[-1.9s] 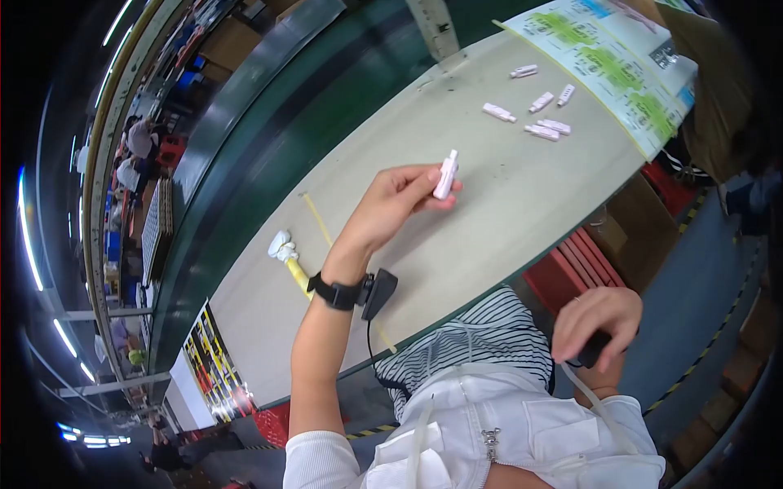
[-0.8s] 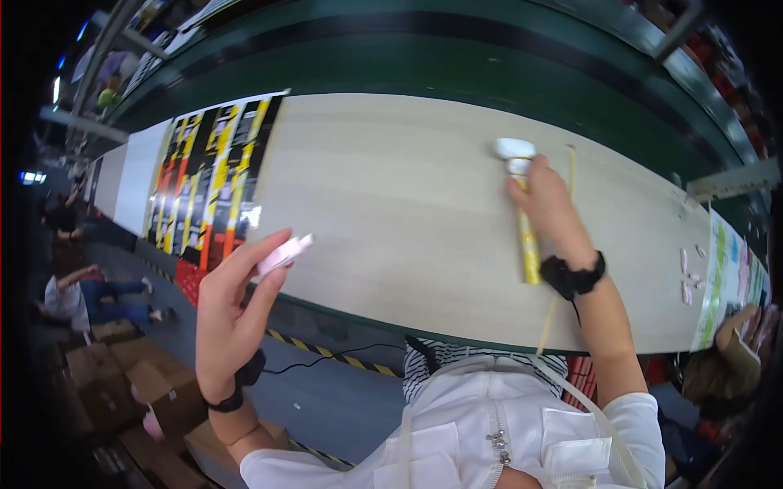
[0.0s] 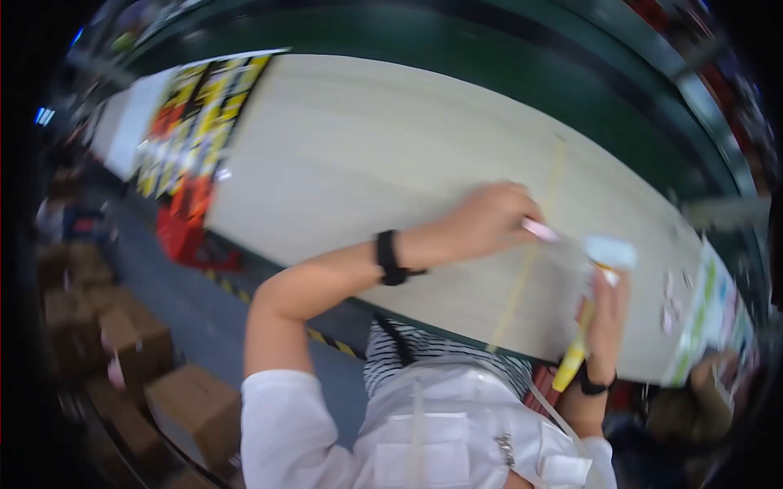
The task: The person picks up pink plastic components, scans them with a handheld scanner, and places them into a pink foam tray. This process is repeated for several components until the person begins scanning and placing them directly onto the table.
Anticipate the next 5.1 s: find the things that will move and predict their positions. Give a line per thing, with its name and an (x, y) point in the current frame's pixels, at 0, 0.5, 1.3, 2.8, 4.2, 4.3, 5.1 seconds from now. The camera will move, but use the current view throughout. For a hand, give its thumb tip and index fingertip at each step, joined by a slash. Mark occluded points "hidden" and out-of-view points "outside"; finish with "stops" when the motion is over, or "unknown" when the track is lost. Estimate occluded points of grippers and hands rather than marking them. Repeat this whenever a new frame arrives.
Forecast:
yellow-handled mallet with white wrapped head: (590, 308) (576, 289) (572, 294) (582, 244) (582, 244) (582, 244) (585, 307)
left hand: (533, 237)/(537, 226) (533, 237)/(538, 227) (523, 228)/(554, 210) (571, 174)/(586, 175) (522, 240)/(516, 210) (526, 243)/(520, 213) (534, 251)/(542, 235)
right hand: (599, 268)/(598, 256) (570, 261)/(577, 250) (569, 256)/(571, 257) (493, 269)/(491, 251) (582, 237)/(607, 222) (577, 236)/(605, 220) (578, 292)/(580, 268)

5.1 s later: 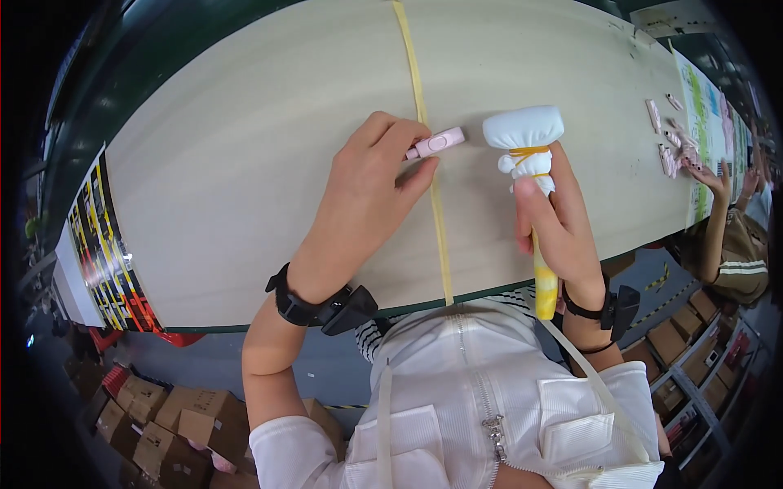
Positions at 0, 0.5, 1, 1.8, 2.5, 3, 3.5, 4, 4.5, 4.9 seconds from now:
yellow-handled mallet with white wrapped head: (536, 208) (514, 187) (488, 158) (489, 160) (513, 181) (512, 211) (517, 206) (526, 192) (528, 199) (546, 140)
pink plastic component: (437, 143) (415, 146) (396, 134) (407, 132) (413, 145) (437, 153) (441, 152) (438, 150) (441, 152) (252, 121)
left hand: (428, 162)/(426, 137) (397, 161)/(400, 142) (382, 149)/(373, 135) (391, 144)/(386, 130) (403, 162)/(403, 146) (427, 170)/(424, 152) (415, 163)/(427, 126) (417, 169)/(415, 136) (418, 170)/(417, 152) (244, 148)/(232, 134)
right hand: (515, 193)/(507, 151) (483, 156)/(502, 137) (471, 120)/(484, 103) (466, 120)/(483, 106) (488, 137)/(510, 110) (487, 174)/(502, 140) (486, 172)/(505, 134) (495, 164)/(519, 116) (509, 151)/(516, 130) (531, 148)/(549, 96)

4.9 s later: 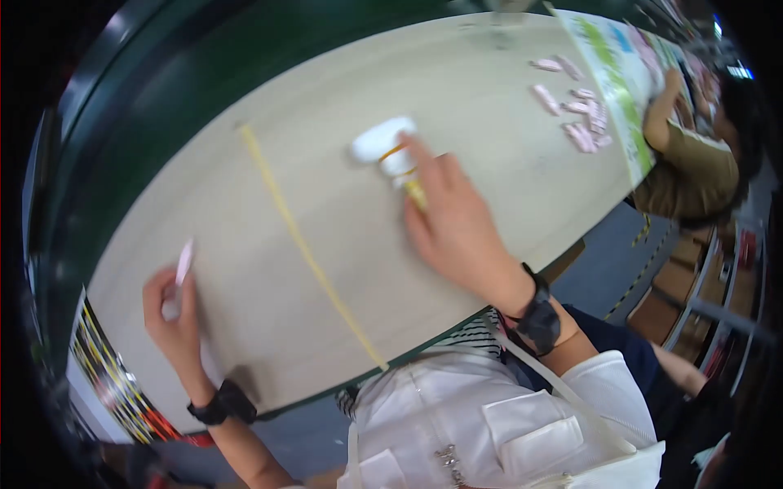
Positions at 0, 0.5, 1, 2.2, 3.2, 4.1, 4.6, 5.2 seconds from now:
yellow-handled mallet with white wrapped head: (418, 196) (428, 208) (406, 215) (396, 245) (379, 236) (406, 276) (410, 269) (397, 289)
pink plastic component: (185, 262) (163, 277) stops
pink plastic component: hidden hidden hidden (329, 120) (277, 188) (328, 250) (330, 255) (325, 267)
bunch of pink plastic components: (577, 108) (576, 102) (476, 122) (386, 120) stops
left hand: (188, 285)/(175, 276) (344, 255)/(351, 184) (413, 255)/(453, 232) (328, 136)/(321, 117) (423, 308)/(455, 292) (332, 268)/(320, 251) (322, 268)/(319, 244) (333, 287)/(309, 273)
right hand: (409, 208)/(409, 148) (568, 122)/(589, 87) (481, 115)/(477, 67) (368, 246)/(385, 201) (370, 195)/(374, 167) (366, 249)/(372, 213) (369, 247)/(387, 216) (356, 272)/(363, 225)

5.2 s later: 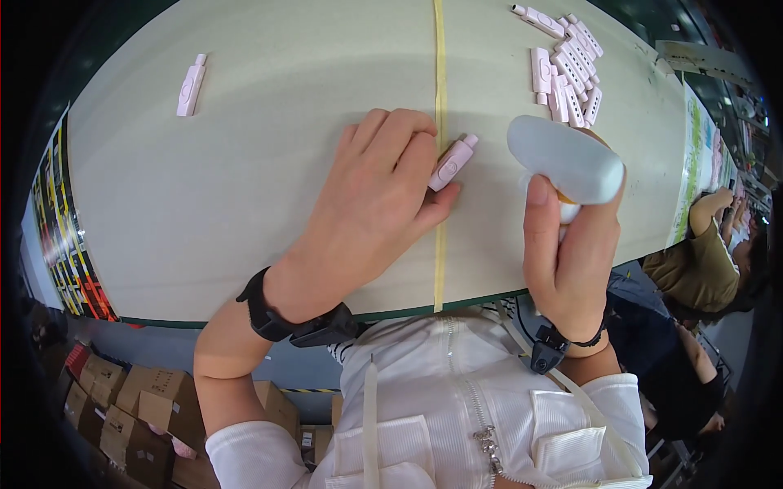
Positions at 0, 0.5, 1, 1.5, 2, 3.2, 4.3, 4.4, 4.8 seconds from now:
yellow-handled mallet with white wrapped head: (558, 226) (558, 215) (545, 221) (541, 221) (540, 217) (566, 223) (531, 224) (536, 215) (551, 221)
pink plastic component: (453, 163) (468, 154) (469, 146) (471, 135) (351, 65) (228, 64) stops
pink plastic component: (541, 75) (541, 75) (541, 75) (541, 75) (541, 75) (479, 155) (458, 164) (405, 120) (292, 66)
left hand: (434, 190)/(431, 159) (433, 174)/(436, 159) (432, 161)/(429, 147) (438, 163)/(428, 142) (335, 107)/(320, 87) (457, 173)/(467, 152) (437, 174)/(436, 153) (398, 141)/(390, 121) (341, 10)/outside
right hand: (513, 186)/(549, 144) (551, 164)/(549, 142) (534, 176)/(536, 163) (525, 176)/(528, 155) (524, 175)/(524, 153) (524, 183)/(549, 144) (502, 179)/(516, 157) (507, 175)/(519, 155) (529, 188)/(535, 167)

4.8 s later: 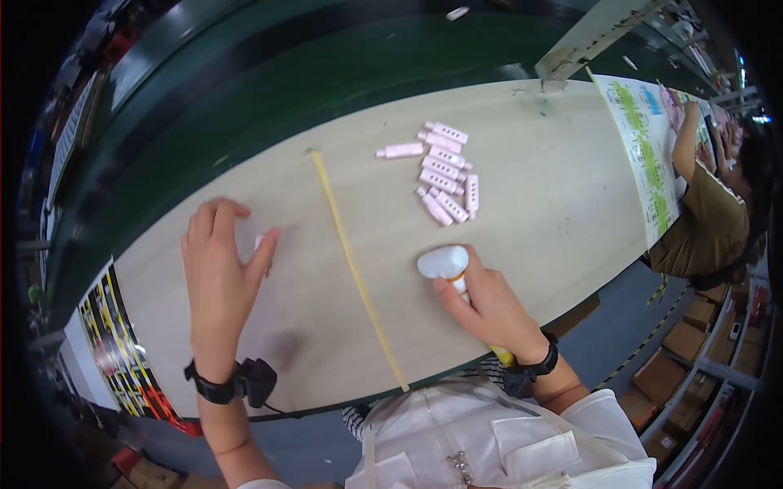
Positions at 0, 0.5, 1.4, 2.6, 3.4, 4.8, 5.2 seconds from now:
yellow-handled mallet with white wrapped head: (469, 303) (465, 307) (458, 303) (464, 308) (447, 327) (466, 278) (457, 285)
pink plastic component: (458, 13) (443, 12) (531, 116) (382, 283) (374, 282) (237, 256) (237, 256)
pink plastic component: (400, 150) (400, 150) (400, 150) (400, 150) (400, 150) (377, 230) (383, 267)
left hand: (268, 225)/(246, 210) (440, 20)/(428, 4) (478, 124)/(493, 111) (377, 288)/(376, 261) (373, 292)/(370, 262) (374, 241)/(372, 225) (379, 280)/(373, 269)
right hand: (438, 288)/(446, 266) (433, 300)/(436, 275) (426, 287)/(427, 271) (434, 287)/(437, 265) (419, 304)/(427, 280) (434, 248)/(434, 233) (413, 279)/(425, 244)

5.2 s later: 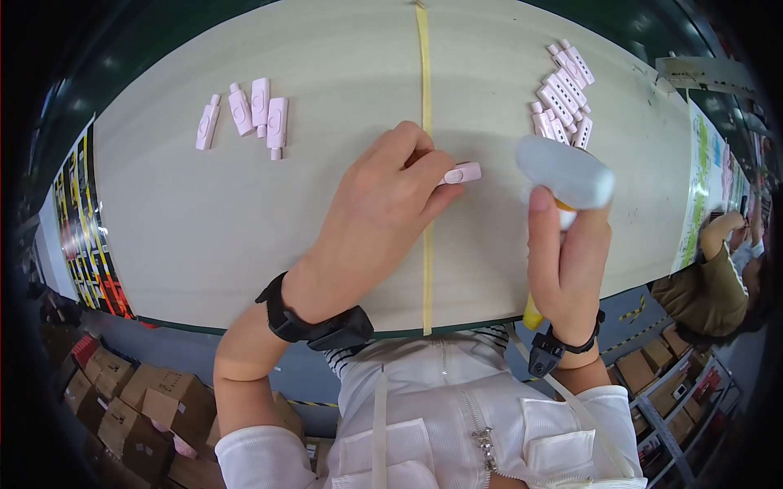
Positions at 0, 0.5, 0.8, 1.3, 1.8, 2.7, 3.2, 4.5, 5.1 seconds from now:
yellow-handled mallet with white wrapped head: (553, 230) (512, 260) (548, 230) (536, 211) (549, 217) (519, 236) (527, 231) (525, 205) (302, 177)
pink plastic component: (459, 174) (453, 180) (454, 179) (292, 133) (292, 128) (293, 121) (293, 121) hidden hidden
pink plastic component: hidden hidden hidden hidden outside (440, 174) (442, 180) hidden hidden
left hand: (452, 188)/(453, 171) (431, 190)/(454, 154) (432, 201)/(437, 166) (295, 146)/(276, 137) outside (421, 188)/(413, 178) (407, 193)/(426, 153) (315, 126)/(294, 110) (247, 193)/(234, 139)
right hand: (504, 202)/(528, 167) (486, 225)/(495, 199) (497, 196)/(527, 167) (509, 167)/(510, 151) (522, 168)/(506, 151) (489, 200)/(502, 166) (492, 191)/(510, 167) (492, 142)/(485, 126) (311, 207)/(310, 149)

